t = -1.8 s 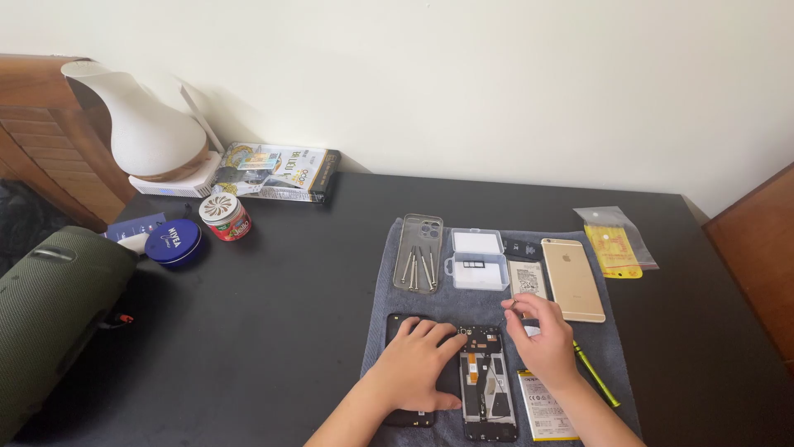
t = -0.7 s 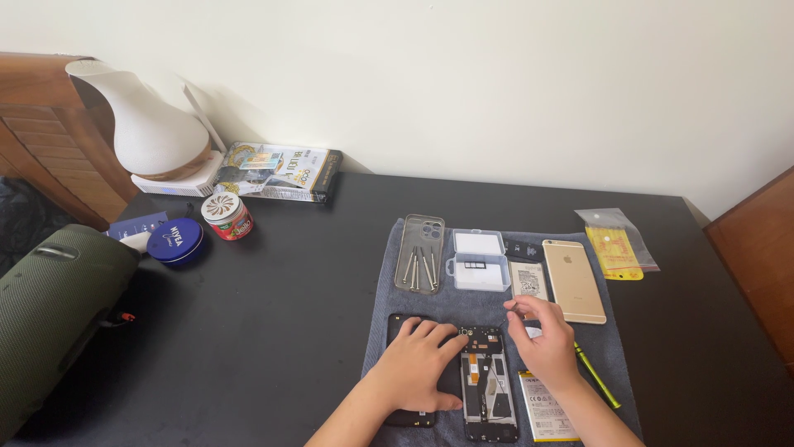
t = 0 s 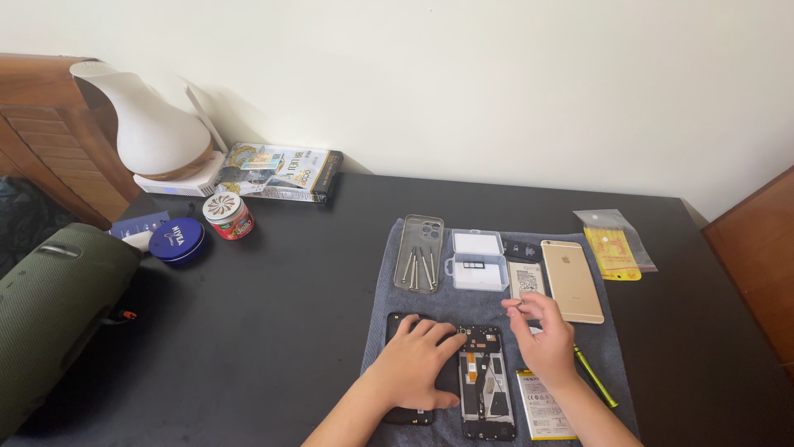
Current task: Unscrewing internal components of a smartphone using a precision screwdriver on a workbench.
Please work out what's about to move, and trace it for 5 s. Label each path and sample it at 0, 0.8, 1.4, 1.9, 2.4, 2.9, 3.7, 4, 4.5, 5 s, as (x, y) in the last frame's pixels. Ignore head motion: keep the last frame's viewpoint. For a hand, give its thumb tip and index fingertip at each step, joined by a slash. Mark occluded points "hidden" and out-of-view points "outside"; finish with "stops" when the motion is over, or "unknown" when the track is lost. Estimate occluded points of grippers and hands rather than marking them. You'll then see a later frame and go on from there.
small precision screwdriver: (512, 308) (521, 298) (529, 294) (531, 293) (530, 290) (525, 294) (522, 300) (508, 311) (508, 323) (505, 325)
left hand: (455, 404)/(464, 336) (483, 323)/(484, 331) (510, 328)/(510, 329) (511, 329)/(512, 329) (502, 334)/(515, 323) (473, 270)/(465, 269) (453, 307)/(448, 309) (458, 342)/(449, 328) (469, 351)/(463, 325) (466, 349)/(460, 333)
right hand: (512, 315)/(520, 298) (526, 300)/(537, 284) (531, 296)/(541, 281) (533, 294)/(545, 280) (535, 293)/(545, 279) (528, 294)/(537, 282) (521, 301)/(530, 289) (506, 315)/(514, 301) (509, 326)/(515, 313) (506, 328)/(512, 315)

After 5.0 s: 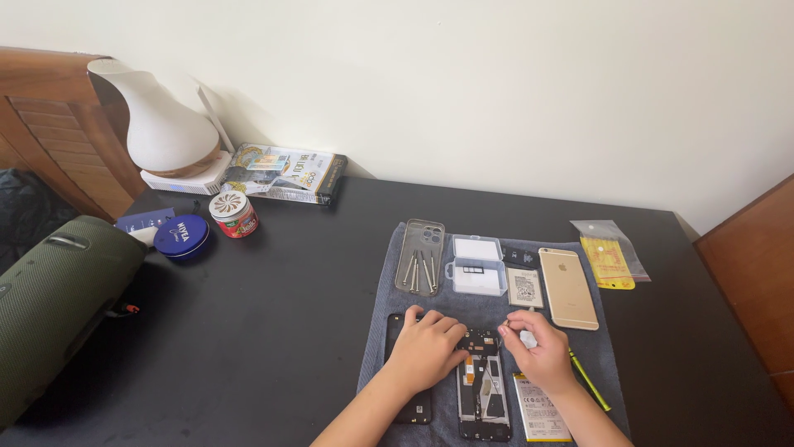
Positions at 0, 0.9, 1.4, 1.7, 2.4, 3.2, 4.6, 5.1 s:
right hand: (504, 331)/(510, 319) (502, 340)/(511, 335) (506, 343)/(513, 333) (510, 343)/(517, 329) (510, 342)/(513, 330) stops

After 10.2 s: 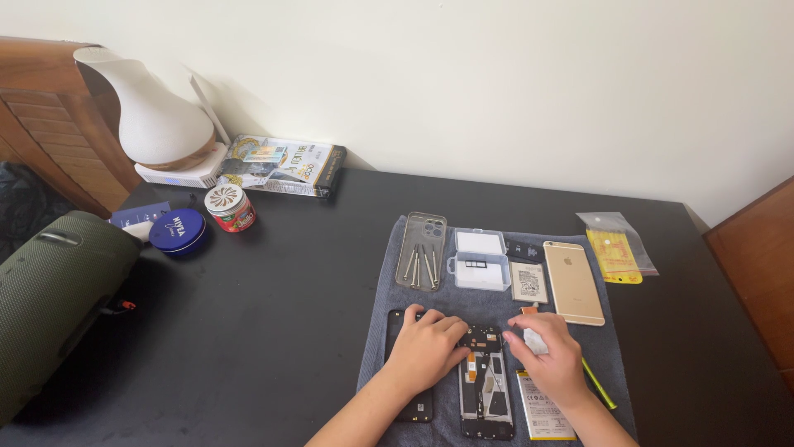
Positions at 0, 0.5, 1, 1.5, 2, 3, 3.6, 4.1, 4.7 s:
small precision screwdriver: (509, 330) (510, 331) (510, 330) (511, 332) (515, 323) (534, 311) stops
left hand: (465, 349)/(460, 334) (465, 349)/(460, 334) (465, 349)/(459, 335) (465, 350)/(460, 334) (465, 350)/(461, 333) (500, 347)/(497, 350) (504, 355)/(502, 350) stops
right hand: (509, 336)/(513, 324) (515, 334)/(512, 324) (509, 335)/(513, 324) (512, 335)/(511, 322) (518, 333)/(521, 310) (530, 321)/(537, 300) stops

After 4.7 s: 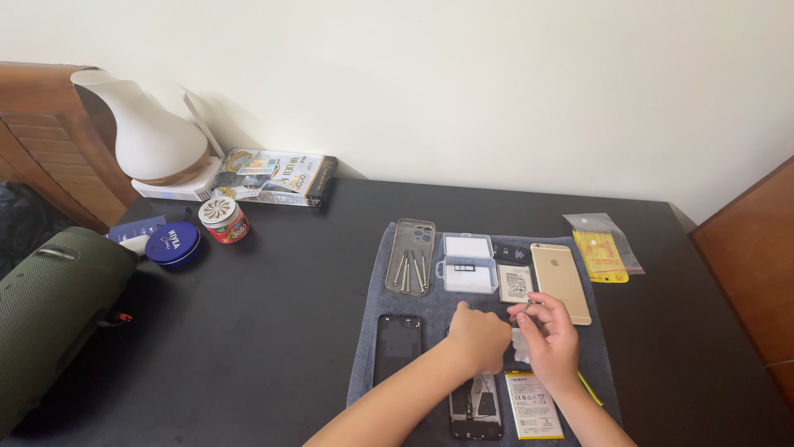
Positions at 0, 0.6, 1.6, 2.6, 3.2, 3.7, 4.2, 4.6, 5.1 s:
small precision screwdriver: (522, 309) (523, 309) (525, 309) (522, 309) (520, 309) (508, 322) (500, 322) (476, 308) (477, 310)
left hand: (492, 353)/(493, 348) (493, 353)/(492, 349) (498, 360)/(496, 353) (453, 268)/(465, 265) (447, 266)/(466, 259) (444, 342)/(444, 327) (457, 357)/(453, 328) stops
right hand: (522, 317)/(528, 298) (521, 317)/(527, 299) (522, 316)/(530, 298) (522, 316)/(527, 299) (519, 317)/(523, 299) (510, 323)/(517, 306) (499, 327)/(507, 310) (474, 311)/(481, 296) (474, 313)/(481, 300)

